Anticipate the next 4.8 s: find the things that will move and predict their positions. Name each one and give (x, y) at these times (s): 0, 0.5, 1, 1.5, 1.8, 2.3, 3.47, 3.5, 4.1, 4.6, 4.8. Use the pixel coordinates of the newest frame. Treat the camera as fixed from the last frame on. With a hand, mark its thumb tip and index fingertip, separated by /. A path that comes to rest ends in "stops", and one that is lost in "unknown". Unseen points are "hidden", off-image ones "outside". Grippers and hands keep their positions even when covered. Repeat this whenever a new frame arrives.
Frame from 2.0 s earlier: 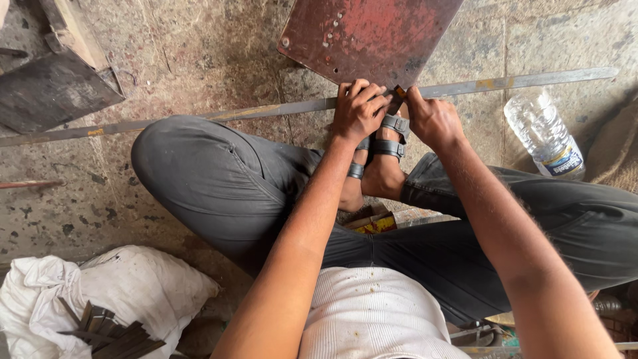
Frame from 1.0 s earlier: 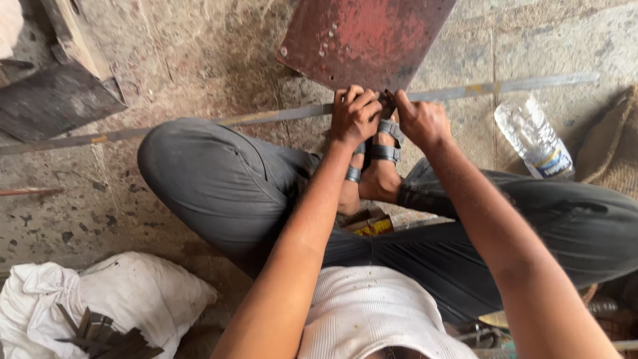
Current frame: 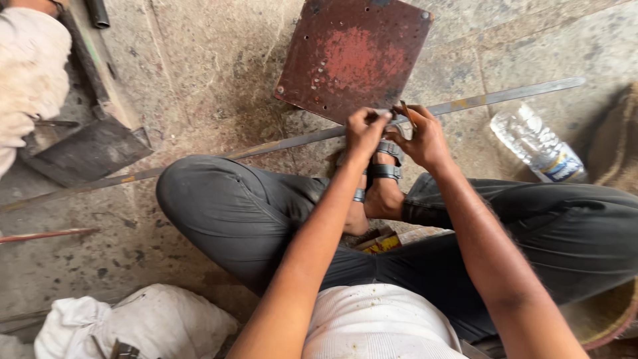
long flat metal strip: (289, 143) (307, 139) (318, 138) (320, 138) (317, 139) (320, 139) (322, 139) (321, 139) (320, 140) (318, 141) (311, 142)
short yellow hacksaw blade: (408, 114) (411, 111) (413, 112) (413, 112) (415, 112) (426, 115) (420, 107) (419, 107) (421, 111) (428, 112) (431, 112)
small dark metal piece: (383, 114) (399, 120) (404, 121) (404, 120) (406, 120) (416, 119) (412, 119) (411, 119) (412, 118) hidden hidden
left hand: (387, 115)/(382, 116) (389, 115)/(386, 108) (393, 118)/(400, 113) (393, 116)/(399, 113) (391, 109)/(396, 101) (396, 113)/(402, 101) (392, 109)/(396, 107) (392, 110)/(396, 107) (390, 112)/(395, 109) (401, 103)/(401, 105) (404, 102)/(409, 99)
right hand: (390, 135)/(397, 110) (411, 128)/(413, 109) (412, 127)/(414, 109) (412, 127)/(413, 109) (412, 128)/(413, 109) (409, 129)/(417, 110) (408, 130)/(415, 113) (408, 130)/(415, 113) (408, 130)/(414, 114) (442, 110)/(449, 105) (435, 119)/(429, 127)

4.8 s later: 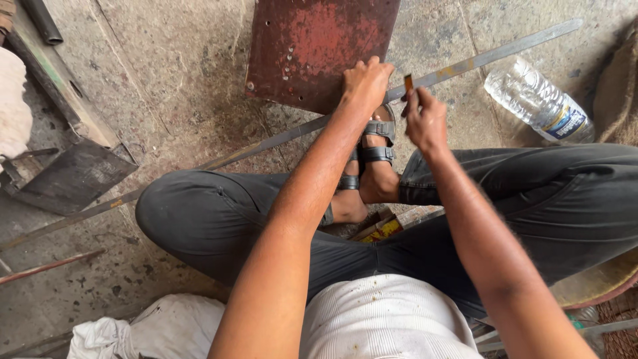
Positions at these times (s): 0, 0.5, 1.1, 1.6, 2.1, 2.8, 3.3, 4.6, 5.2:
long flat metal strip: (289, 135) (293, 132) (284, 136) (281, 142) (274, 145) (280, 146) (254, 148) (230, 156) (233, 153)
short yellow hacksaw blade: (409, 85) (390, 95) (391, 95) (389, 116) (466, 68) (540, 60) (493, 71) (374, 81) (370, 88)
small dark metal piece: hidden hidden hidden hidden hidden (278, 116) (232, 126) (369, 98) (364, 100)
left hand: (380, 77)/(385, 73) (366, 97)/(372, 86) (368, 102)/(376, 87) (370, 107)/(376, 88) (366, 83)/(371, 81) (280, 112)/(274, 114) (235, 123)/(231, 124) (362, 109)/(351, 81) (359, 110)/(355, 90)
right hand: (413, 92)/(408, 100) (391, 110)/(396, 112) (394, 107)/(399, 109) (397, 131)/(400, 130) (461, 72)/(466, 72) (513, 54)/(518, 61) (472, 67)/(465, 80) (378, 102)/(364, 88) (375, 107)/(368, 89)

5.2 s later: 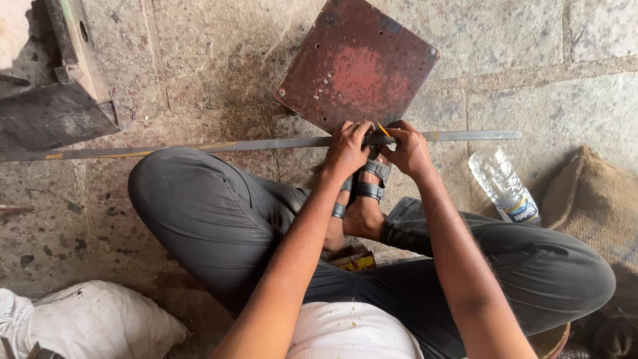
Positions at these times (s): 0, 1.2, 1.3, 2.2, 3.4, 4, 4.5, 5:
long flat metal strip: (234, 147) (237, 147) (236, 147) (255, 153) (242, 145) (243, 146) (238, 145) (243, 148)
short yellow hacksaw blade: (384, 131) (386, 133) (386, 133) (399, 141) (404, 128) (385, 140) (412, 131) (386, 143)
left hand: (367, 146)/(371, 127) (368, 145)/(369, 124) (371, 145)/(369, 122) (365, 138)/(375, 132) (370, 147)/(372, 142) stops
right hand: (383, 148)/(382, 130) (381, 146)/(376, 128) (380, 147)/(376, 129) (388, 150)/(390, 138) (405, 137)/(404, 138) (389, 150)/(395, 149) (419, 143)/(412, 137) (396, 154)/(398, 152)

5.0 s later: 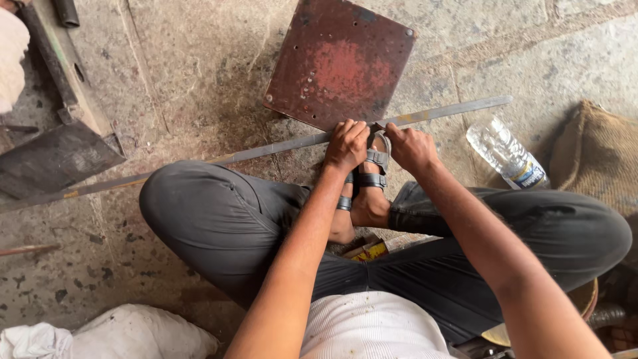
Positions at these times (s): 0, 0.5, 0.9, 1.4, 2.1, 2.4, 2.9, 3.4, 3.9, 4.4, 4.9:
long flat metal strip: (242, 156) (240, 155) (249, 156) (259, 154) (268, 153) (265, 151) (264, 151) (263, 150) (263, 150) (267, 149) (270, 148)
short yellow hacksaw blade: (380, 126) (431, 117) (395, 121) (392, 124) (402, 117) (403, 116) (406, 114) (408, 114) (440, 105) (405, 119) (413, 137)
small dark metal piece: hidden (365, 126) (378, 121) (383, 122) (392, 123) (394, 121) (396, 121) (397, 120) (404, 118) hidden hidden
left hand: (364, 133)/(367, 129) (359, 129)/(359, 112) (380, 120)/(373, 120) (381, 122)/(382, 112) (383, 119)/(386, 111) (384, 120)/(383, 113) (387, 122)/(386, 113) (388, 122)/(388, 115) (390, 106)/(390, 104) unknown
right hand: (391, 134)/(393, 133) (424, 126)/(433, 126) (383, 137)/(394, 117) (394, 131)/(390, 116) (394, 127)/(395, 116) (393, 126)/(395, 117) (392, 127)/(396, 116) (395, 126)/(397, 116) (425, 109)/(428, 99) (406, 128)/(409, 139) (410, 145)/(413, 151)

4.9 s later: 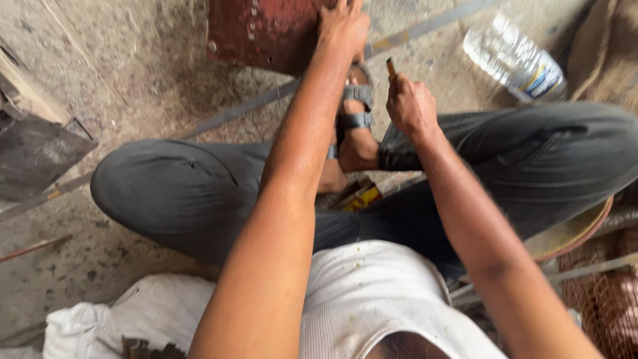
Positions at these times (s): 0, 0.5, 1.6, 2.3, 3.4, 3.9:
long flat metal strip: (233, 109) (237, 107) (214, 128) (216, 132) (191, 143) (190, 144)
short yellow hacksaw blade: (392, 70) (379, 61) outside (453, 22) (333, 82) (333, 81)
small dark metal piece: hidden hidden (223, 74) (267, 69) (325, 89) (323, 91)
right hand: (389, 81)/(394, 88) (380, 92)/(385, 96) outside/(507, 3) (446, 44)/(448, 44) (334, 96)/(331, 78) (334, 94)/(330, 77)

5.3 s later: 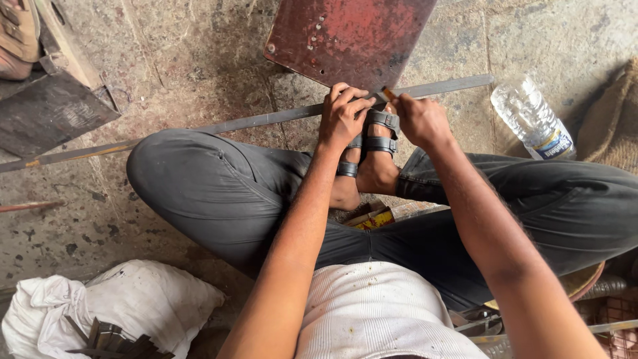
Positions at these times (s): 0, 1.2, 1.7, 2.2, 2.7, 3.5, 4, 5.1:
long flat metal strip: (237, 124) (231, 124) (232, 123) (233, 128) (240, 125) (252, 121) (249, 125) (249, 127)
short yellow hacksaw blade: (389, 95) (379, 93) (426, 84) (408, 86) (406, 91) (409, 90) (411, 90) (407, 96)
left hand: (367, 108)/(372, 100) (370, 104)/(372, 102) (365, 101)/(364, 88) (384, 95)/(378, 94) (388, 87)/(393, 75) (392, 86)/(397, 78) (387, 93)/(400, 77) (383, 100)/(403, 78)
right hand: (395, 98)/(402, 110) (393, 104)/(396, 103) (432, 98)/(439, 103) (398, 104)/(400, 88) (401, 102)/(400, 87) (410, 95)/(412, 78) (411, 95)/(408, 104) (404, 106)/(404, 113)

